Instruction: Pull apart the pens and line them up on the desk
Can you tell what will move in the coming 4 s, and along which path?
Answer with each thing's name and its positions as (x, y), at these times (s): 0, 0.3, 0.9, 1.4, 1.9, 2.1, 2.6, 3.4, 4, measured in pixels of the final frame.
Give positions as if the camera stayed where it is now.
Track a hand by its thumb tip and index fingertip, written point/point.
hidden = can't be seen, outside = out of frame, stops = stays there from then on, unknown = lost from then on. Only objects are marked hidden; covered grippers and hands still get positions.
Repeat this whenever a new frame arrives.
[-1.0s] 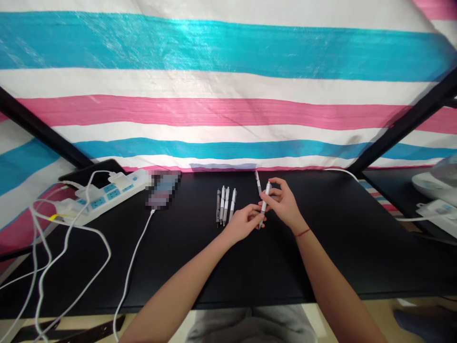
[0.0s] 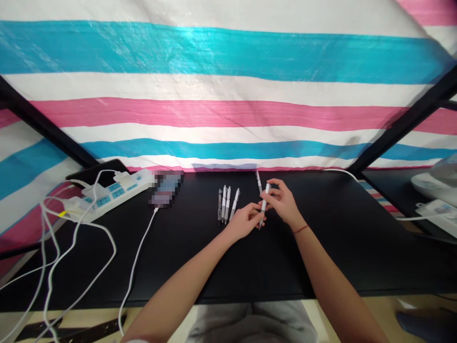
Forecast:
white pen: (264, 203) (264, 204) (265, 203) (262, 194) (245, 182) (244, 182) (270, 187) (263, 184) (264, 184)
white pen: (234, 205) (234, 205) (234, 205) (234, 205) hidden hidden hidden (238, 203) (255, 195)
left hand: (265, 214)/(265, 211) (266, 214)/(266, 211) (266, 215)/(266, 212) (258, 206)/(257, 204) (247, 197)/(244, 190) (247, 198)/(244, 192) (243, 198)/(242, 189) (240, 206)/(234, 204) (244, 199)/(246, 198)
right hand: (263, 194)/(268, 183) (263, 194)/(267, 184) (263, 194)/(267, 183) (264, 191)/(269, 176) (249, 206)/(247, 202) (248, 206)/(246, 204) (273, 196)/(273, 200) (269, 193)/(269, 198) (270, 186)/(267, 195)

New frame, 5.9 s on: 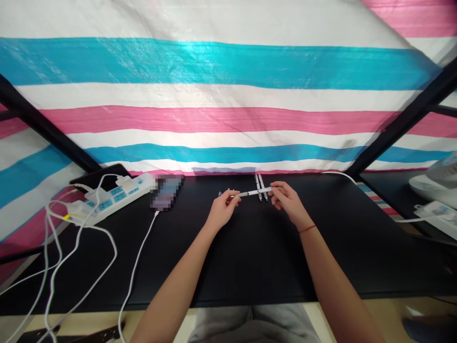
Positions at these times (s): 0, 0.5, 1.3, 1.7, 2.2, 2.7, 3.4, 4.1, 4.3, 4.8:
white pen: (253, 192) (253, 195) (253, 195) (258, 189) (268, 186) (270, 181) (266, 185) (256, 190) stops
left hand: (238, 198)/(240, 194) (239, 198)/(240, 194) (238, 198)/(239, 194) (236, 195)/(237, 193) (231, 191)/(231, 189) (230, 190)/(232, 188) (232, 192)/(234, 189) (238, 194)/(238, 193) stops
right hand: (273, 188)/(272, 186) (272, 188)/(272, 196) (272, 189)/(271, 201) (276, 188)/(276, 185) (288, 184)/(288, 186) (292, 181)/(292, 181) (286, 183)/(285, 182) (279, 185)/(278, 183) stops

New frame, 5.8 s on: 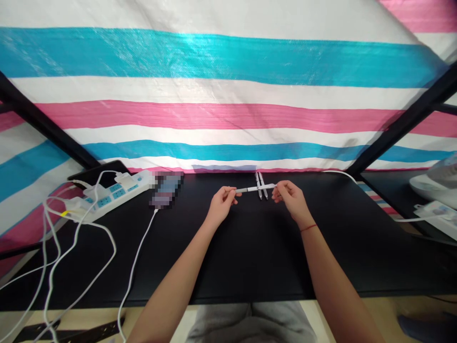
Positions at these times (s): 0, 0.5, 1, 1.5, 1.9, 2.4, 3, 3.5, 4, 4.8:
white pen: (254, 189) (254, 190) (256, 192) (265, 196) (263, 204) (260, 206) stops
left hand: (236, 191)/(236, 191) (236, 191)/(237, 191) (238, 194)/(240, 192) (258, 212)/(257, 210) (262, 213)/(261, 212) (264, 215)/(260, 212) stops
right hand: (278, 185)/(276, 188) (276, 186)/(275, 187) (276, 186)/(277, 194) (270, 186)/(276, 176) (265, 195)/(265, 182) (261, 196)/(261, 184) stops

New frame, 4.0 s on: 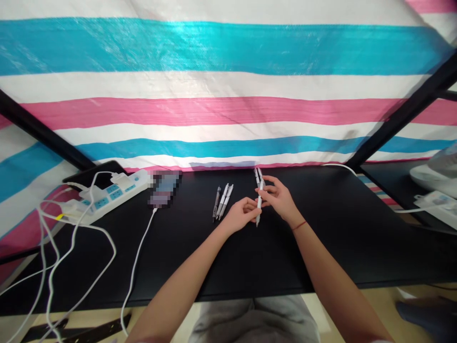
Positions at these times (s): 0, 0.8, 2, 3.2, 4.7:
white pen: (259, 203) (260, 204) (260, 204) (238, 182) (267, 178)
white pen: (226, 200) (226, 200) (226, 200) (226, 200) (251, 197)
left hand: (264, 211)/(258, 209) (264, 212)/(258, 209) (264, 213)/(259, 210) (245, 193)/(241, 192) (246, 202)/(246, 201)
right hand: (261, 191)/(263, 179) (260, 192)/(261, 181) (261, 192)/(261, 183) (248, 205)/(247, 203) (258, 194)/(256, 190)

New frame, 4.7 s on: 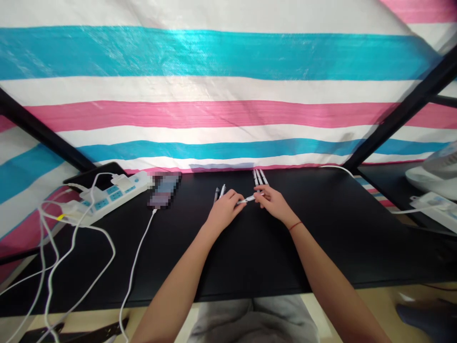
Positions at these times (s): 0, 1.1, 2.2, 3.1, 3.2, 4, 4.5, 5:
white pen: (250, 198) (250, 195) (250, 187) (249, 188) (250, 188) stops
left hand: (244, 204)/(245, 202) (241, 198)/(244, 196) (232, 192)/(233, 188) stops
right hand: (256, 195)/(255, 192) (264, 187)/(263, 192) (268, 186)/(270, 188) (270, 184)/(270, 185) (270, 183)/(271, 191) (272, 184)/(270, 183) (271, 185)/(271, 186) (274, 183)/(274, 182)

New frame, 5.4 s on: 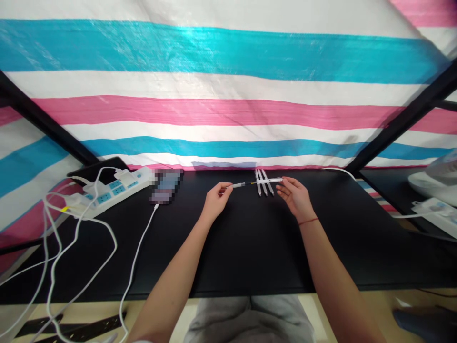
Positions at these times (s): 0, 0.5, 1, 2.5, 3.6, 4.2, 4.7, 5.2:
white pen: (261, 182) (265, 179) (257, 185) (253, 185) (252, 186) (254, 185) (259, 185) (263, 199)
left hand: (231, 188)/(232, 185) (229, 186)/(231, 184) (234, 190)/(236, 187) (233, 188)/(234, 186) (233, 188)/(234, 186) (232, 186)/(235, 187) (244, 193)/(243, 193) (260, 211)/(261, 203)
right hand: (282, 179)/(284, 179) (287, 178)/(288, 178) (279, 180)/(279, 180) (276, 182)/(274, 187) (274, 184)/(273, 187) (277, 181)/(273, 177) (277, 180)/(276, 175) (267, 188)/(269, 180)

